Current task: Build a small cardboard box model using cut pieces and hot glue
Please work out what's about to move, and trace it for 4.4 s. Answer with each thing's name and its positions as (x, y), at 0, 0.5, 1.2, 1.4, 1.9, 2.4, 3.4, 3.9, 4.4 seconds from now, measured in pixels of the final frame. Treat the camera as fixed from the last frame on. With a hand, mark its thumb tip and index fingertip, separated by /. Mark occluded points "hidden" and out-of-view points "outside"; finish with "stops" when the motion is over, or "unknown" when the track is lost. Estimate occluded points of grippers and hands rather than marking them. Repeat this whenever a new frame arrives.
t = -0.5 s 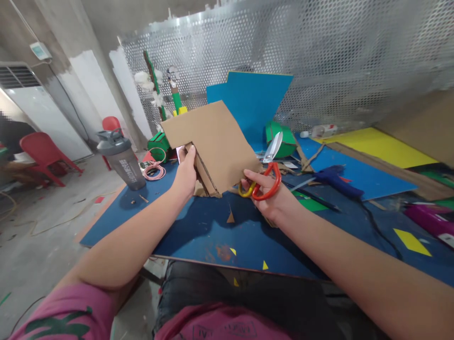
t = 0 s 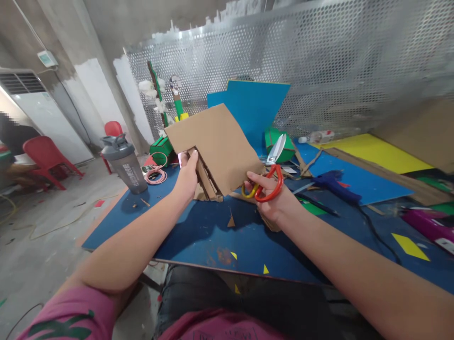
L-shaped brown cardboard sheet: (219, 148) (220, 150) (232, 158) (236, 156) (184, 100) (188, 101) (194, 90) stops
scissors with red and yellow handles: (269, 174) (279, 165) (294, 152) (310, 149) (239, 186) (239, 187) stops
left hand: (197, 150)/(195, 150) (199, 150)/(196, 151) (202, 160)/(202, 164) (210, 171)/(208, 170) (175, 140)/(176, 138) (176, 144)/(178, 135) (194, 148)/(194, 145) stops

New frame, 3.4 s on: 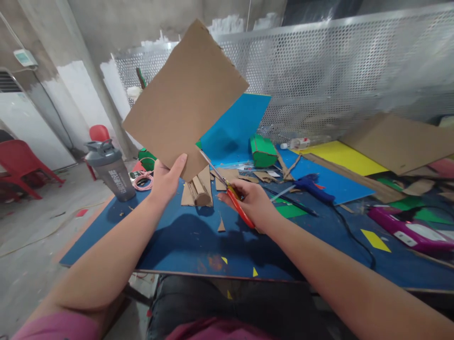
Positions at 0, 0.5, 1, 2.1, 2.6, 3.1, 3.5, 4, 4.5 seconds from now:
L-shaped brown cardboard sheet: (184, 100) (185, 100) (186, 99) (189, 107) (193, 111) (199, 110) (199, 106) stops
left hand: (184, 155)/(184, 152) (184, 155)/(185, 151) (183, 155)/(184, 150) (185, 154)/(184, 149) (190, 154)/(190, 149) (193, 157)/(193, 154) (194, 158)/(194, 154) stops
right hand: (214, 195)/(234, 201) (214, 195)/(233, 201) (214, 195)/(237, 202) (219, 198)/(233, 205) (219, 200)/(231, 204) (218, 198)/(231, 203) (221, 196)/(233, 202) (224, 200)/(234, 204) (224, 199)/(233, 203)

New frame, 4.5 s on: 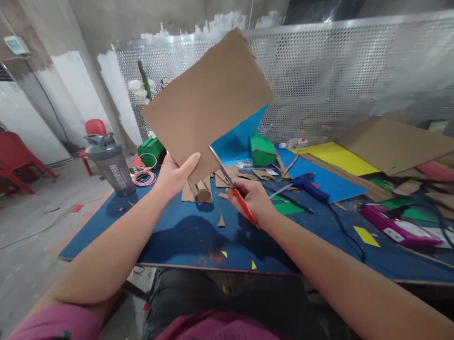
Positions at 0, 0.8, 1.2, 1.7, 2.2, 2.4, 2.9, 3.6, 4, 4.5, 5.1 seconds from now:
L-shaped brown cardboard sheet: (206, 100) (175, 88) (219, 141) (229, 145) (232, 148) (231, 147) (231, 146) (228, 136) (202, 113) (205, 116) (201, 108)
scissors with red and yellow handles: (235, 190) (232, 193) (261, 187) (258, 187) (258, 187) (258, 187) (258, 186) (261, 182) (240, 183) (235, 183) (233, 184)
left hand: (199, 153)/(199, 150) (177, 139)/(176, 135) (199, 156)/(197, 145) (201, 156)/(201, 150) (203, 158)/(203, 151) (203, 158)/(203, 151) (202, 156)/(202, 150) (195, 150)/(194, 147) (187, 144)/(182, 141) (182, 145)/(178, 140) (193, 150)/(186, 147)
right hand: (225, 194)/(234, 199) (220, 199)/(235, 200) (250, 201)/(260, 196) (251, 200)/(252, 190) (251, 198)/(251, 182) (251, 197)/(251, 183) (252, 196)/(254, 183) (245, 191)/(264, 191) (228, 195)/(242, 193) (219, 195)/(236, 193) (218, 192)/(237, 195)

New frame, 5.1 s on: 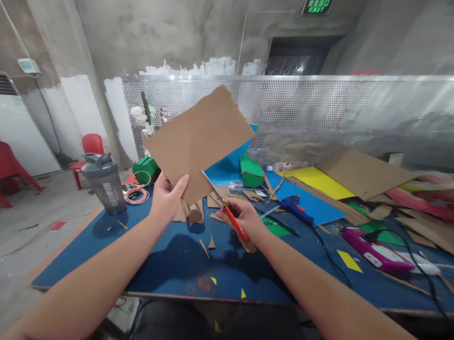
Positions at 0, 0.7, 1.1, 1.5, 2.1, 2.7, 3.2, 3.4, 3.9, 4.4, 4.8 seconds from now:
L-shaped brown cardboard sheet: (197, 138) (200, 144) (200, 145) (201, 141) (199, 144) (201, 144) (203, 144) stops
left hand: (188, 174)/(182, 170) (192, 177)/(185, 169) (191, 178)/(184, 170) (192, 178)/(184, 169) (191, 177)/(183, 169) (192, 178)/(184, 169) (194, 179)/(187, 169) (194, 179)/(189, 170) (195, 179)/(188, 170) (193, 179)/(187, 170) (195, 177)/(194, 176)

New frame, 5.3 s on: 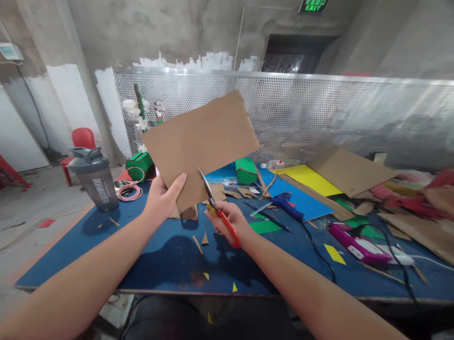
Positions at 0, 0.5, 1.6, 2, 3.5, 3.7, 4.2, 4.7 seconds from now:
L-shaped brown cardboard sheet: (198, 143) (195, 142) (195, 141) (193, 143) (206, 165) (217, 155) (195, 158) (164, 131)
scissors with red and yellow handles: (216, 211) (217, 210) (217, 209) (216, 208) (260, 181) (252, 191) (237, 195) (213, 209)
left hand: (187, 173)/(187, 172) (184, 173)/(185, 170) (187, 173)/(186, 170) (182, 171)/(181, 169) (173, 170)/(182, 174) (201, 197)/(204, 186) (193, 174)/(183, 174) (159, 154)/(155, 156)
right hand: (200, 216)/(215, 221) (202, 214)/(216, 221) (203, 211)/(221, 222) (199, 213)/(216, 220) (239, 183)/(244, 179) (229, 186)/(234, 186) (214, 197)/(221, 198) (197, 218)/(216, 223)

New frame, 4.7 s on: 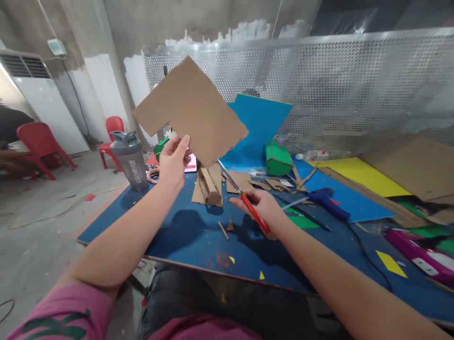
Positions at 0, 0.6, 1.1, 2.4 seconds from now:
L-shaped brown cardboard sheet: (194, 110) (208, 121) stops
left hand: (189, 135)/(184, 137) (203, 142)/(195, 146) (208, 144)/(197, 150) (199, 137)/(194, 146)

